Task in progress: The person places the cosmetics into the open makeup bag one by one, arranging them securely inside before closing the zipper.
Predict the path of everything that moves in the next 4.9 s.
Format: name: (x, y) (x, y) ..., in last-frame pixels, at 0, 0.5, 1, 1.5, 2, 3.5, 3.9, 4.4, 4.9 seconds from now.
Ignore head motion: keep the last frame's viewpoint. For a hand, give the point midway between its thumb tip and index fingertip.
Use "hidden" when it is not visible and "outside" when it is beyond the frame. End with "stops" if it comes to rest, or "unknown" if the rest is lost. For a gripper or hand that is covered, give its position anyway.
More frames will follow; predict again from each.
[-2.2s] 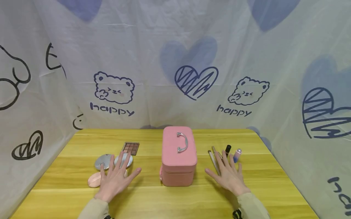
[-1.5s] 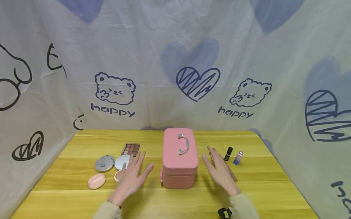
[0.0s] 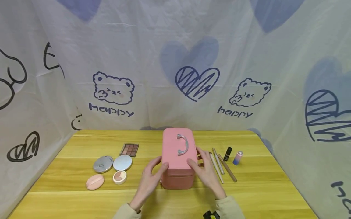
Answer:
pink makeup case with silver handle: (179, 159) (178, 159) (178, 159) (178, 159) (179, 157) (179, 158) (181, 158) (184, 158) (187, 158)
right hand: (189, 150) (188, 151) (187, 154) (188, 155) (190, 155) (185, 154) (191, 151) (200, 149) (207, 147)

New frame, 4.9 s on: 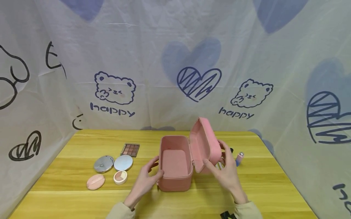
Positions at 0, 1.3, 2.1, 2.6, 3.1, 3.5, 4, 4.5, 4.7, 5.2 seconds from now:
left hand: (162, 160) (162, 161) (162, 160) (156, 159) (137, 151) (134, 150) (133, 149) (133, 150) (133, 149) (134, 146)
right hand: (208, 147) (216, 147) stops

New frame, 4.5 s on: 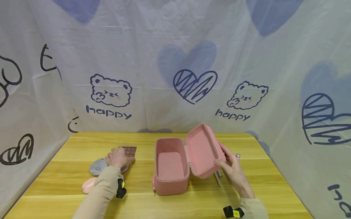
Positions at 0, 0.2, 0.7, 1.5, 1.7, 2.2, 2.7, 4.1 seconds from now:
square eyeshadow palette: (128, 152) (128, 152) (130, 148) (137, 137) (143, 134) (162, 135) (171, 144) (176, 158)
left hand: (129, 152) (129, 152) (130, 148) (137, 137) (142, 134) (159, 135) (167, 143) (171, 151)

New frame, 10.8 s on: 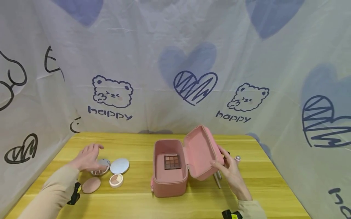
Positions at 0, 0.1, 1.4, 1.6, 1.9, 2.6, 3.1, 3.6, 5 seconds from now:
shiny silver round compact: (100, 167) (100, 167) (101, 166) (101, 166) (102, 166) (101, 165) (100, 159) (113, 149) (148, 136)

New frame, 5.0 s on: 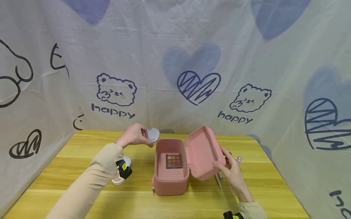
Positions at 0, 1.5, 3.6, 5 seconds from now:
shiny silver round compact: (152, 135) hidden hidden (174, 160)

